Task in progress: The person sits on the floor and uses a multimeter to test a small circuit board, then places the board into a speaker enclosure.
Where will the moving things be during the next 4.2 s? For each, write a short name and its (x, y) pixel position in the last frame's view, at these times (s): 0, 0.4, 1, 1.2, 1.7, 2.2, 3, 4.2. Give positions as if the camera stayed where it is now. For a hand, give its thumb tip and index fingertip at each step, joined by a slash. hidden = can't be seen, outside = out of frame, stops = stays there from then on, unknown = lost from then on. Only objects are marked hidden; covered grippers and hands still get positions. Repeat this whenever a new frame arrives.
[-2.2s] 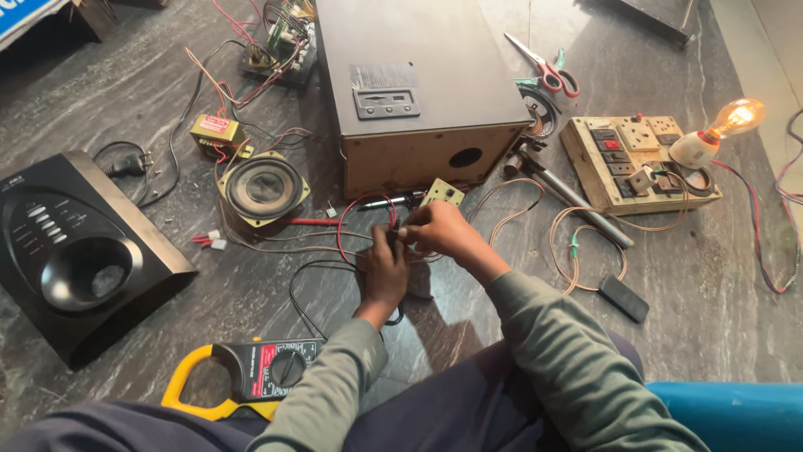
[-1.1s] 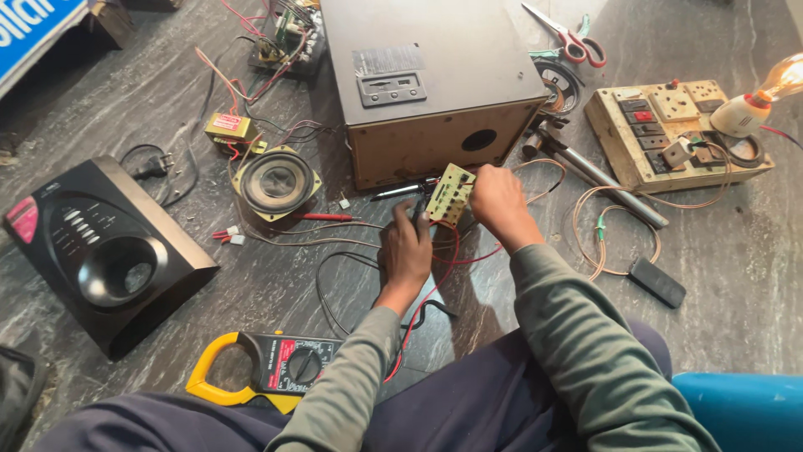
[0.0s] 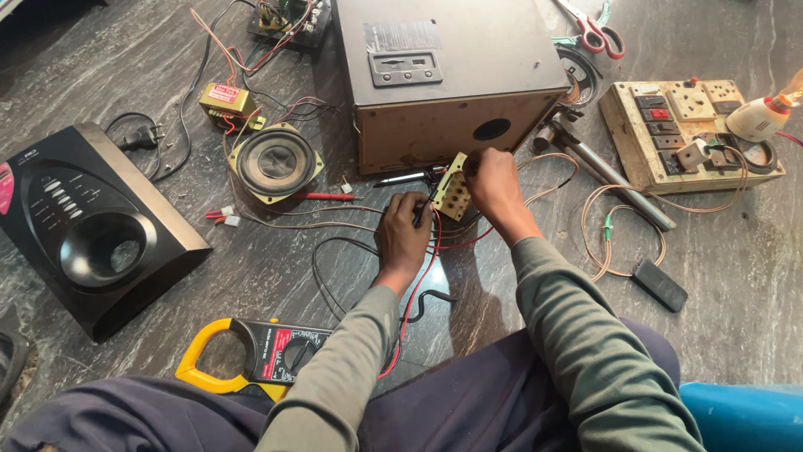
small yellow circuit board: (453, 187) (453, 185) (457, 184) (457, 185) (461, 187) (438, 175) (468, 186) (456, 188)
yellow and black clamp multimeter: (261, 354) (261, 354) (261, 354) (261, 354) (261, 354) (261, 354) (261, 354) (289, 347)
red test probe with lead: (474, 176) (472, 171) (475, 171) (474, 170) (479, 172) (457, 158) hidden (329, 369)
black test probe with lead: (422, 212) (422, 212) (424, 210) (424, 212) (429, 215) (403, 206) (436, 210) hidden
left hand: (429, 205)/(424, 200) (433, 206)/(430, 200) (434, 204)/(431, 197) (434, 205)/(432, 199) (438, 207)/(435, 201) (414, 199)/(408, 198) (444, 206)/(440, 203) unknown
right hand: (472, 168)/(468, 166) (472, 168)/(468, 165) (474, 163)/(472, 162) (475, 166)/(473, 164) (480, 166)/(476, 167) (458, 153)/(456, 152) (484, 153)/(488, 158) (345, 363)/(331, 366)

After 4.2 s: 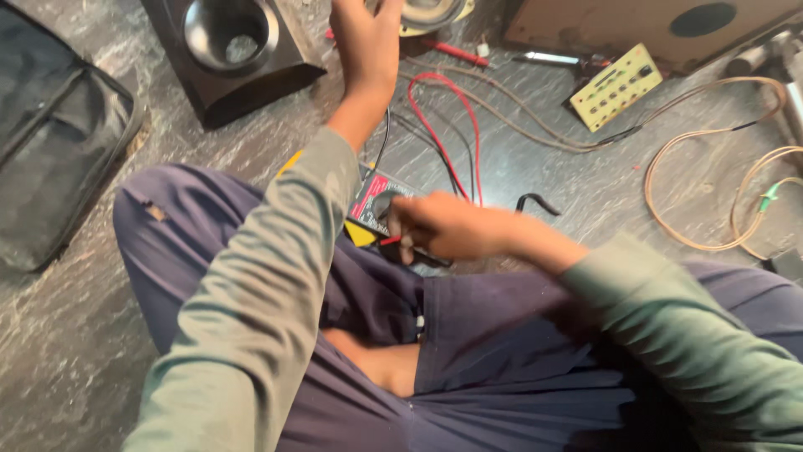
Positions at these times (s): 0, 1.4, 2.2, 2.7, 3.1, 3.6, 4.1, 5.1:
small yellow circuit board: (615, 87) (615, 87) (634, 94) (633, 99) (631, 99) (629, 101) stops
yellow and black clamp multimeter: (366, 205) (380, 157) stops
red test probe with lead: (399, 240) (693, 100) (658, 86) (653, 87) (651, 88) (645, 84) (639, 87) (638, 83)
black test probe with lead: hidden (574, 167) (569, 139) (562, 140) stops
right hand: (416, 240)/(401, 237) (708, 97)/(703, 101) (659, 88)/(658, 80) (649, 83)/(643, 79) (650, 85)/(644, 80) (648, 83)/(641, 79) (646, 80)/(636, 79) (642, 82)/(633, 79)

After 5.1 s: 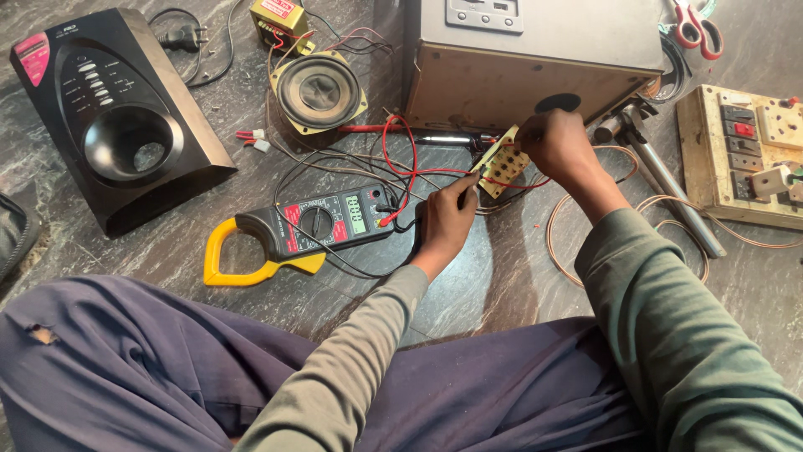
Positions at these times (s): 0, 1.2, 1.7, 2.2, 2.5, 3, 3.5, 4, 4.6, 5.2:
right hand: (527, 137)/(520, 135) (526, 149)/(529, 149) (518, 151)/(525, 148) stops

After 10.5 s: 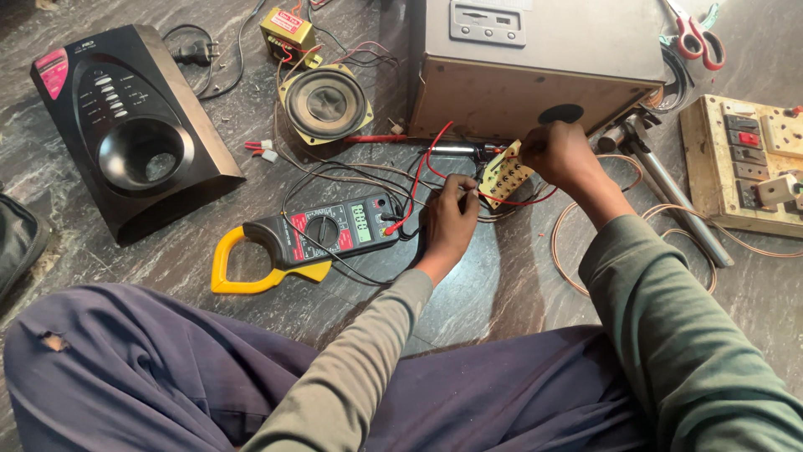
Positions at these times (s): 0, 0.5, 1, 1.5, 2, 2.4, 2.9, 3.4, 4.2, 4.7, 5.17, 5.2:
black test probe with lead: (463, 201) (469, 204) (461, 191) (461, 184) (463, 180) (463, 179) (462, 179) (459, 179) stops

